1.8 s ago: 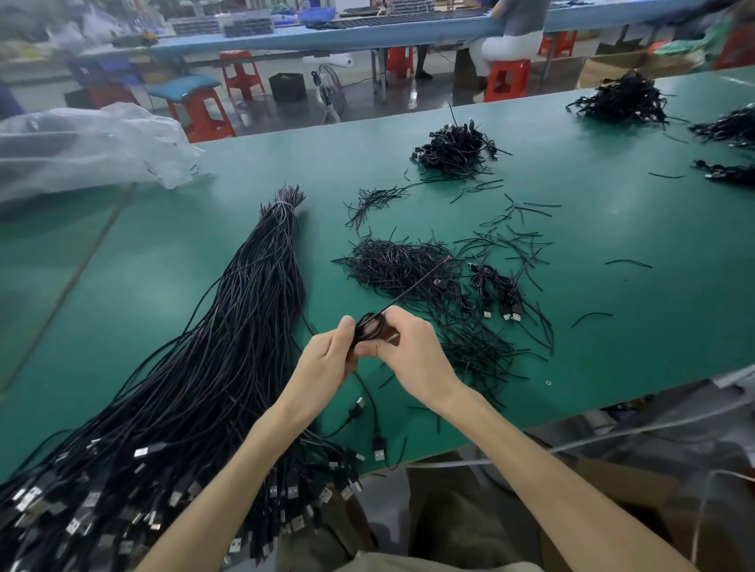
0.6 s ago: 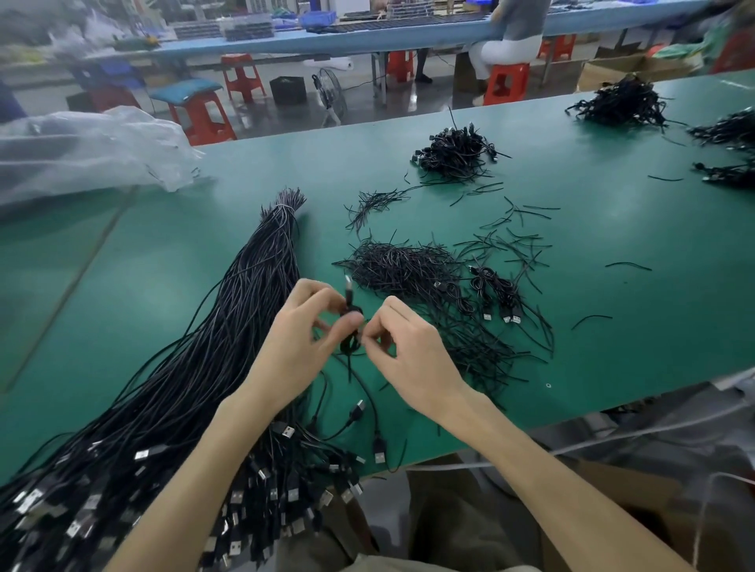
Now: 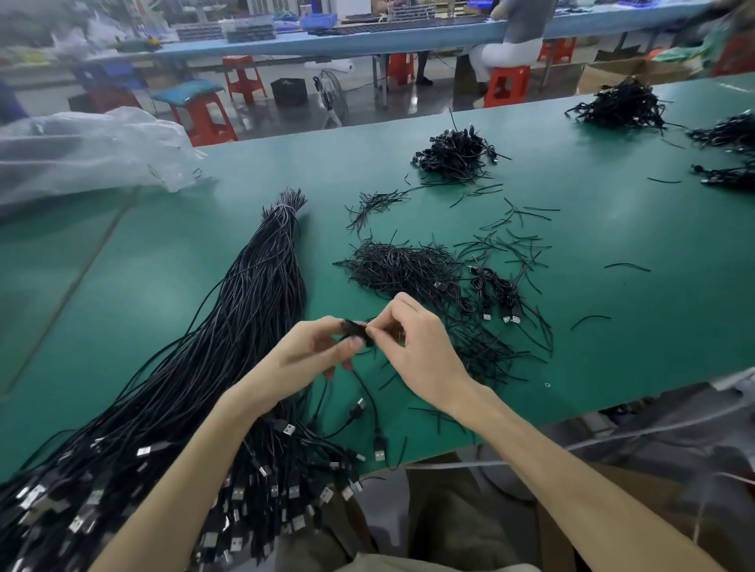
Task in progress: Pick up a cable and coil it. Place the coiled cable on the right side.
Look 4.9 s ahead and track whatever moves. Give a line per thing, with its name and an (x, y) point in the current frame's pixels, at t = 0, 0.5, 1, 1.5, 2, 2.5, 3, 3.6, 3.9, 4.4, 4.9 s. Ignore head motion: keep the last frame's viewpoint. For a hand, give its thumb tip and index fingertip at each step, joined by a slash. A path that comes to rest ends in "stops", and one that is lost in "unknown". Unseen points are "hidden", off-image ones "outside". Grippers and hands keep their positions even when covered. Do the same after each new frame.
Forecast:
black USB cable: (356, 331) (343, 339) (491, 264) (483, 274) (495, 269) stops
black USB cable: hidden hidden hidden (319, 379) (331, 332) (390, 308) (417, 302) (420, 294) (396, 289) (369, 319) (371, 315)
left hand: (358, 340)/(367, 337) (357, 341)/(331, 352) (345, 374)/(315, 376) (318, 344)/(313, 374) (351, 294)/(346, 321) (357, 315)/(360, 312) (359, 335)/(357, 349) (389, 291)/(395, 309) (378, 276)/(406, 294) (350, 258)/(361, 278) (367, 321)/(388, 321)
right hand: (372, 327)/(378, 335) (377, 336)/(378, 345) (500, 268)/(500, 284) (478, 280)/(483, 276) (337, 344)/(329, 309) (421, 273)/(410, 273) (502, 250)/(491, 248) (471, 275)/(457, 276) (402, 292)/(391, 297) (379, 326)/(384, 353) (380, 306)/(381, 337)

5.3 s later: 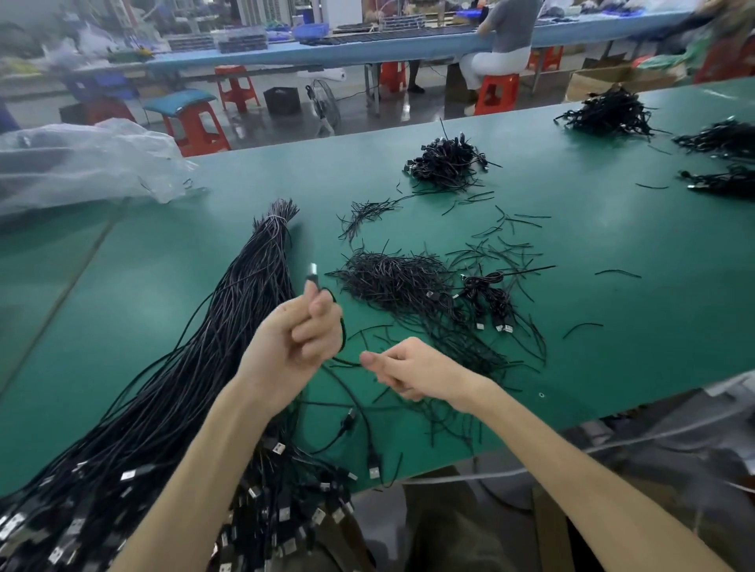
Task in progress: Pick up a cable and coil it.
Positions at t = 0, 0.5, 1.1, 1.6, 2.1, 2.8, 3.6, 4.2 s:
black USB cable: (339, 330) (330, 329) (329, 334) (339, 341) (360, 357) (358, 388) (318, 343) (317, 342)
left hand: (322, 286)/(320, 317) (319, 302)/(353, 294) (328, 322)/(350, 322) (331, 311)/(353, 338) (351, 354)/(365, 363) (361, 374)/(346, 410) (310, 350)/(315, 370) (310, 348)/(317, 370)
right hand: (356, 352)/(398, 380) (345, 346)/(353, 383) (349, 317)/(359, 353) (332, 365)/(332, 329) (359, 374)/(352, 345) (373, 383)/(361, 379) (420, 325)/(424, 329) (412, 329)/(415, 334)

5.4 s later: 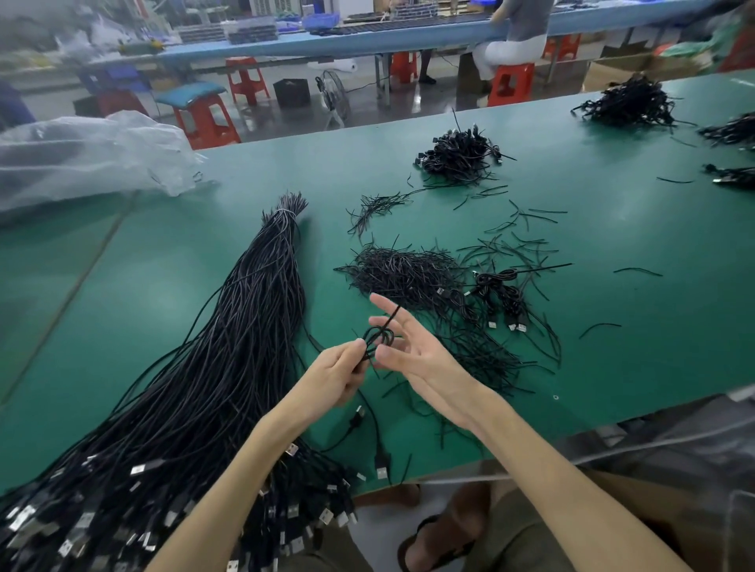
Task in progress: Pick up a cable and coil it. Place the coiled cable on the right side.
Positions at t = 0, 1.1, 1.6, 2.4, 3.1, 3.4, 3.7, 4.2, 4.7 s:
black USB cable: (375, 341) (397, 331) (376, 334) (380, 354) (381, 357) (465, 288) (489, 284) stops
black USB cable: (372, 412) (372, 412) (372, 412) (372, 412) (372, 412) (372, 412) (372, 412) (358, 392) (400, 364)
left hand: (361, 340)/(354, 370) (376, 342)/(385, 356) (382, 347)/(377, 334) (383, 382)/(384, 337) (388, 339)/(377, 382) (360, 371)/(338, 388) (381, 406)/(351, 412) (349, 392)/(358, 373) (378, 361)/(383, 359)
right hand: (369, 352)/(367, 305) (394, 343)/(394, 341) (384, 358)/(382, 360) (394, 355)/(393, 359) (402, 347)/(399, 358) (475, 287)/(476, 291) (499, 286)/(505, 304) (413, 344)/(414, 323) (394, 366)/(381, 344)

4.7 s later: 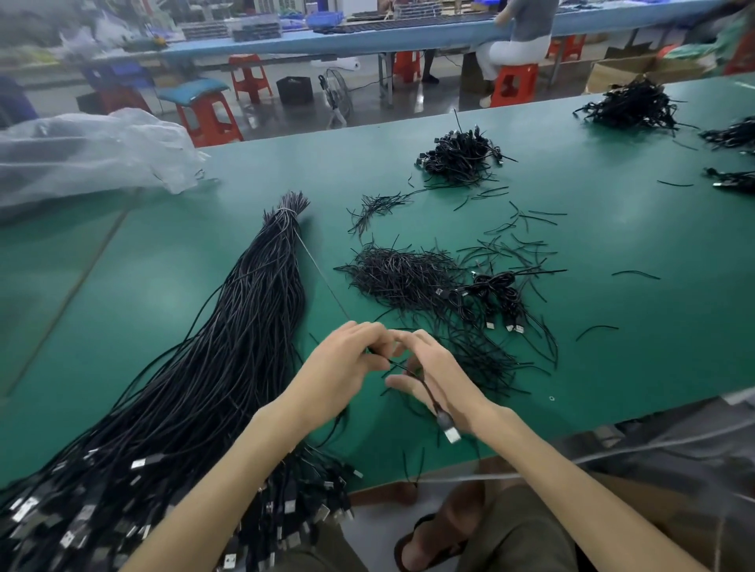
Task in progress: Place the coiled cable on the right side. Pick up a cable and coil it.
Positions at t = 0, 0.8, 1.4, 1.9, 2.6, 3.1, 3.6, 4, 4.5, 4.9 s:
black USB cable: (395, 363) (336, 341) (392, 379) (381, 347) (365, 341) (362, 374) (347, 353) (356, 371) (336, 337) (341, 351)
left hand: (375, 360)/(380, 358) (318, 279)/(331, 309) (385, 389)/(369, 417) (382, 369)/(389, 374) (372, 357)/(394, 355) (355, 345)/(395, 385) (316, 315)/(336, 335) (366, 384)/(366, 407) (313, 305)/(324, 349) (346, 342)/(368, 349)
right hand: (391, 365)/(379, 343) (358, 389)/(368, 429) (401, 337)/(427, 377) (395, 314)/(389, 352) (386, 319)/(379, 358) (359, 348)/(358, 387) (351, 366)/(382, 408) (366, 343)/(394, 377) (350, 364)/(376, 393) (357, 326)/(372, 365)

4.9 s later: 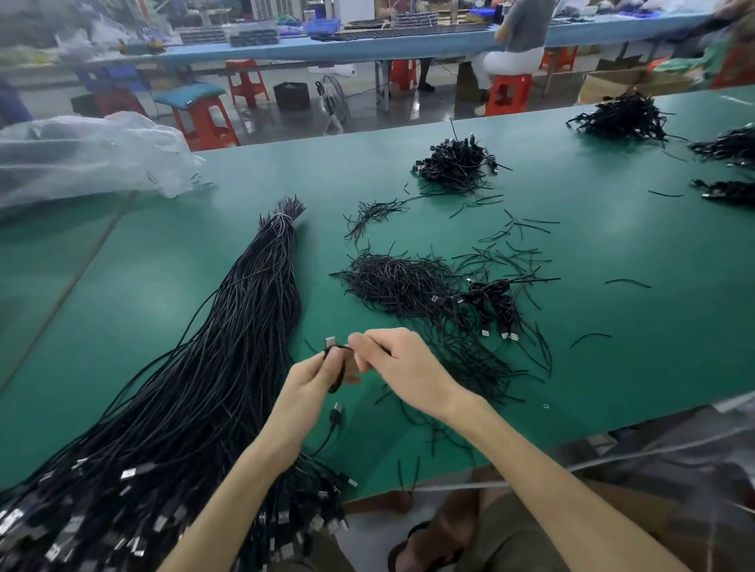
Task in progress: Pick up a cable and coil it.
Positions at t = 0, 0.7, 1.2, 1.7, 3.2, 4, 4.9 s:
black USB cable: (336, 363) (353, 355) (365, 360) (364, 404) (375, 356) (372, 356) (379, 365)
left hand: (341, 350)/(363, 356) (348, 334)/(367, 359) (363, 364)/(362, 376) (369, 400)/(351, 424) (365, 357)/(368, 385) (361, 361)/(354, 387) (364, 348)/(363, 390)
right hand: (352, 334)/(367, 373) (348, 378)/(343, 341) (363, 380)/(360, 362) (381, 401)/(373, 407) (368, 364)/(371, 370) (371, 368)/(382, 369) (367, 400)/(356, 337)

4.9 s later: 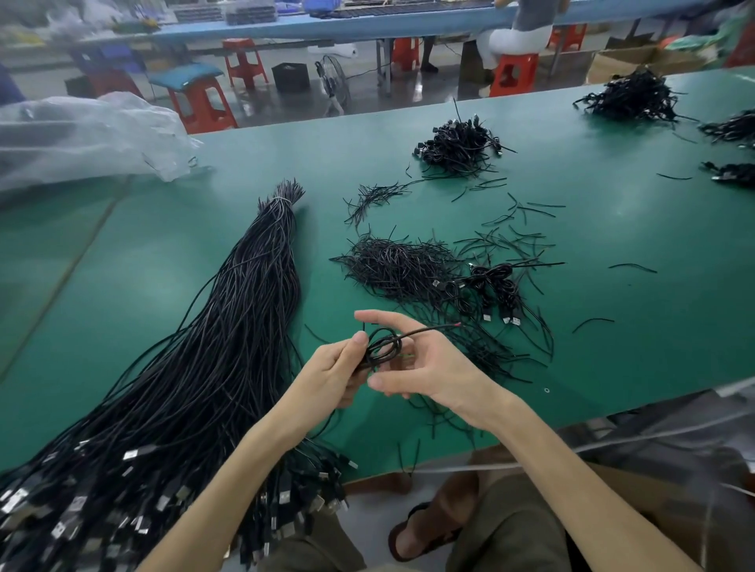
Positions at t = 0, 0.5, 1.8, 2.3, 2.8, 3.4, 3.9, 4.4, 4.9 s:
black USB cable: (380, 348) (383, 343) (370, 354) (365, 341) (369, 344) (368, 343) (372, 344) (372, 352) (440, 292)
left hand: (365, 331)/(364, 373) (364, 330)/(361, 371) (362, 340)/(363, 392) (351, 330)/(350, 374) (338, 366)/(356, 316) (378, 317)/(361, 351) (360, 366)/(385, 318) (381, 323)/(354, 370) (354, 350)/(329, 369)
right hand: (367, 383)/(356, 320) (370, 363)/(375, 354) (371, 366)/(378, 371) (368, 354)/(377, 364) (387, 349)/(396, 358) (381, 343)/(395, 348) (394, 341)/(400, 348) (394, 345)/(401, 354) (444, 300)/(448, 308)

